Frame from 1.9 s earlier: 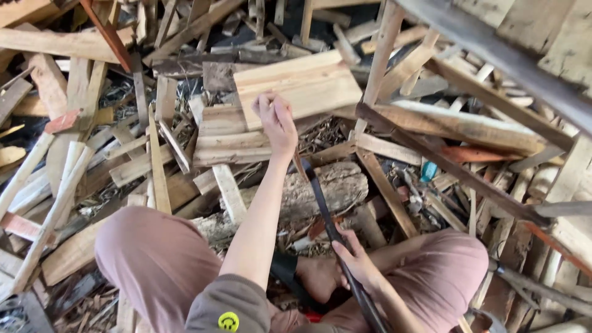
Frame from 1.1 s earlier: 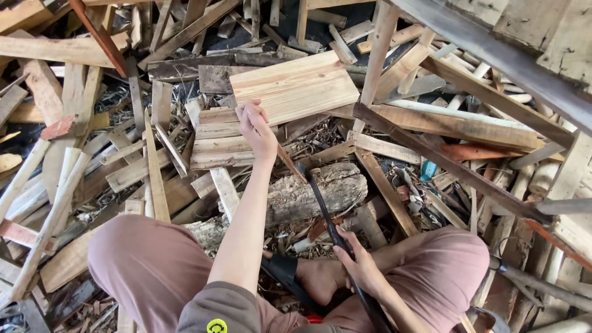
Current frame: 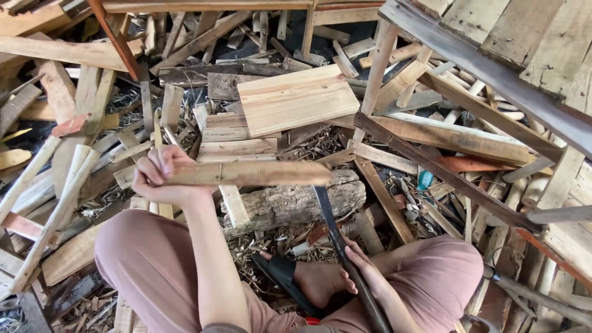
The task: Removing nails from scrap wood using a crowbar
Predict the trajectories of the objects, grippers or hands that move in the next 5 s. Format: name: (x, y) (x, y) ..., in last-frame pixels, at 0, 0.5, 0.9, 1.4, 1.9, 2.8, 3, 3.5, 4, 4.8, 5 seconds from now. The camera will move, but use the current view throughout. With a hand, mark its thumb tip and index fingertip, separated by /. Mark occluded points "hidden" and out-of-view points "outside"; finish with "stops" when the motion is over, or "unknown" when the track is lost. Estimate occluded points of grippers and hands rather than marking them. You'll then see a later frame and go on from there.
dark hooked billhook with long handle: (334, 233) (340, 242) (340, 242) (340, 242) (340, 242) (340, 242) (340, 242) (340, 242) (360, 243) (370, 236) (371, 235)
short flat wooden slat: (242, 173) (264, 211) (266, 213) (272, 222) (273, 227) (294, 252) (308, 249) (302, 254) (308, 234) (268, 190) (253, 184)
left hand: (143, 169)/(158, 184) (165, 169)/(171, 188) (167, 171)/(173, 190) (168, 168)/(182, 193) (178, 169)/(190, 195) (298, 159)/(288, 172) (303, 170)/(294, 178) (314, 179)/(304, 184) (274, 162)/(270, 173) (191, 174)/(200, 175) (204, 163)/(218, 172)
right hand: (350, 249)/(340, 239) (351, 263)/(352, 212) (356, 267)/(356, 256) (389, 241)/(385, 237) (336, 266)/(334, 252) (324, 299)/(315, 302) (325, 286)/(327, 291) (316, 303)/(321, 306) (355, 257)/(357, 218) (358, 256)/(378, 231) (369, 255)/(380, 235)

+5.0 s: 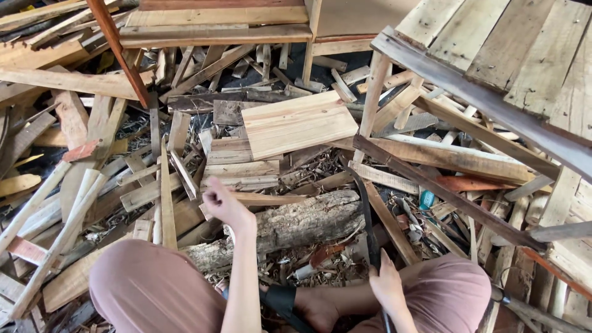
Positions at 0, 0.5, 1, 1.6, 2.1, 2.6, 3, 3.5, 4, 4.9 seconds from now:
dark hooked billhook with long handle: (374, 250) (379, 257) (336, 249) (340, 233) (329, 253) (327, 247) (329, 247) (363, 221) (349, 217) (332, 248)
short flat wooden slat: (256, 199) (279, 192) (293, 185) (293, 181) (294, 177) (291, 182) (296, 180) (296, 183) (293, 179) (292, 174)
left hand: (210, 180)/(223, 187) (258, 162)/(259, 178) (281, 155)/(285, 166) (270, 146)/(284, 149) (275, 143)/(287, 148) (278, 144)/(279, 146) (279, 148)/(286, 143) (279, 142)/(288, 141) (271, 138)/(281, 138) (265, 136)/(275, 135)
right hand: (372, 270)/(383, 250) (372, 269)/(373, 255) (346, 271)/(333, 261) (341, 264)/(349, 222) (329, 279)/(331, 248) (331, 274)/(333, 244) (336, 280)/(342, 254) (353, 261)/(366, 231) (345, 251)/(358, 222) (332, 275)/(337, 250)

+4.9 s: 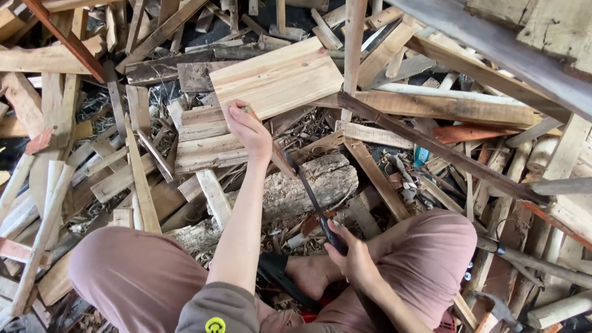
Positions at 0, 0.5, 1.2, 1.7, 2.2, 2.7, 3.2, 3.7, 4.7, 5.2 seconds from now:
dark hooked billhook with long handle: (325, 224) (323, 223) (322, 219) (325, 215) (336, 198) (343, 179) (330, 194) (322, 206) (325, 223) (327, 223)
short flat wooden slat: (273, 148) (271, 146) (271, 141) (272, 141) (267, 149) (267, 147) (277, 150) (273, 152) (243, 176) (251, 185)
left hand: (235, 107)/(249, 105) (233, 109)/(246, 106) (237, 105)/(250, 102) (239, 105)/(252, 102) (224, 107)/(233, 104) (227, 105)/(236, 99) (252, 104)/(256, 99) (249, 110)/(254, 107) (207, 165)/(196, 166) (227, 194)/(219, 191)
right hand: (328, 248)/(331, 223) (329, 249)/(331, 220) (323, 244)/(328, 219) (326, 243)/(331, 220) (332, 231)/(342, 201) (336, 218)/(350, 186) (329, 230)/(338, 199) (323, 233)/(331, 204) (327, 245)/(331, 221) (332, 263)/(339, 223)

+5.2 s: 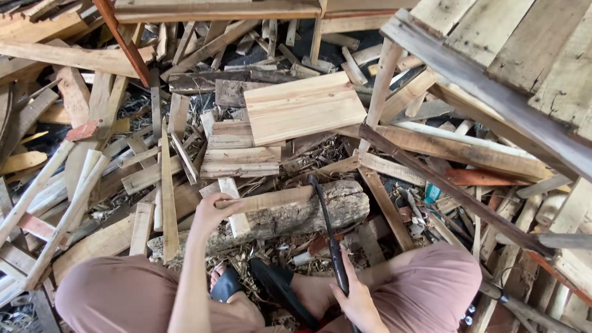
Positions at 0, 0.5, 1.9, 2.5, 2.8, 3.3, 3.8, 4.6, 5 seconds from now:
dark hooked billhook with long handle: (335, 248) (356, 227) (354, 258) (346, 250) (384, 218) (363, 229) (352, 241) (368, 216) (357, 256)
short flat wooden slat: (265, 201) (279, 214) (288, 214) (285, 217) (290, 214) (289, 212) (286, 212) (294, 211) (294, 221)
left hand: (243, 206)/(235, 202) (244, 229)/(247, 215) (268, 228)/(267, 213) (268, 230)/(262, 232) (269, 232)/(259, 232) (270, 229)/(263, 225) (269, 231)/(263, 230) (273, 235)/(262, 227) (277, 233)/(271, 232)
right hand: (335, 290)/(346, 250) (356, 275)/(370, 237) (356, 301)/(362, 268) (348, 287)/(354, 254) (372, 275)/(394, 240) (366, 278)/(375, 244) (357, 286)/(360, 258) (372, 273)/(382, 238) (362, 290)/(365, 267)

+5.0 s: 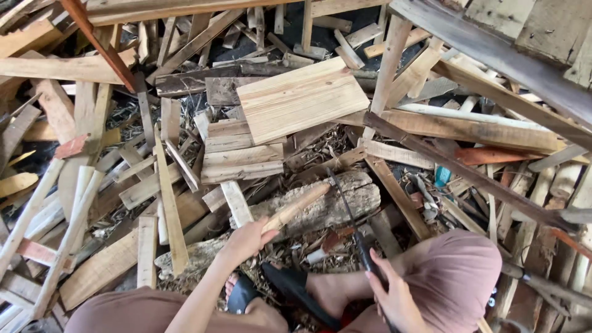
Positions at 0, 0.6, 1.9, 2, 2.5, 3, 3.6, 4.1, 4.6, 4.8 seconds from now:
dark hooked billhook with long handle: (360, 239) (370, 206) (344, 226) (344, 228) (349, 223) (347, 222) (353, 205) (345, 223) (373, 204) (354, 236)
short flat wooden slat: (292, 209) (287, 205) (277, 200) (277, 202) (279, 197) (279, 198) (278, 197) (275, 194) (278, 198) (280, 207)
left hand: (275, 224)/(270, 223) (270, 215)/(262, 233) (263, 204)/(257, 224) (263, 205)/(257, 225) (266, 202)/(261, 222) (265, 205)/(260, 218) (256, 211)/(249, 201) (256, 210)/(246, 210) stops
right hand: (369, 272)/(369, 248) (370, 261)/(385, 223) (356, 261)/(362, 235) (354, 263)/(357, 237) (358, 261)/(360, 237) (357, 263)/(357, 240) (362, 259)/(373, 221) (356, 263)/(357, 242) (369, 254)/(383, 225) (365, 269)/(367, 247)

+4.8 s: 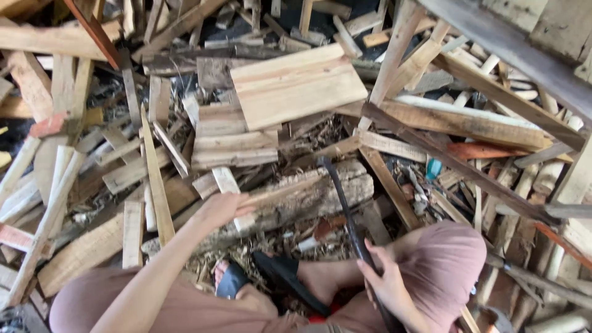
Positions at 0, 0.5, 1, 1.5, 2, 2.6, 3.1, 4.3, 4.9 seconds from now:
dark hooked billhook with long handle: (352, 229) (362, 215) (350, 234) (350, 234) (350, 234) (347, 218) (344, 217) (340, 235) (326, 239)
short flat wooden slat: (276, 198) (278, 195) (295, 217) (288, 191) (314, 189) (294, 180) (289, 175) (273, 168) (271, 174)
left hand: (253, 203)/(243, 204) (255, 208)/(252, 216) (236, 227)/(241, 223) (195, 139)/(241, 132) (324, 215)/(345, 189) (286, 182)/(288, 155) (270, 155)/(273, 137) (262, 158)/(248, 135) (259, 163)/(256, 144)
right hand: (361, 262)/(363, 240) (364, 254)/(372, 224) (389, 234)/(365, 210) (367, 238)/(359, 230) (355, 233)/(361, 219) (339, 234)/(353, 216) (341, 218)/(321, 218) (342, 258)/(342, 214) (324, 255)/(322, 254)

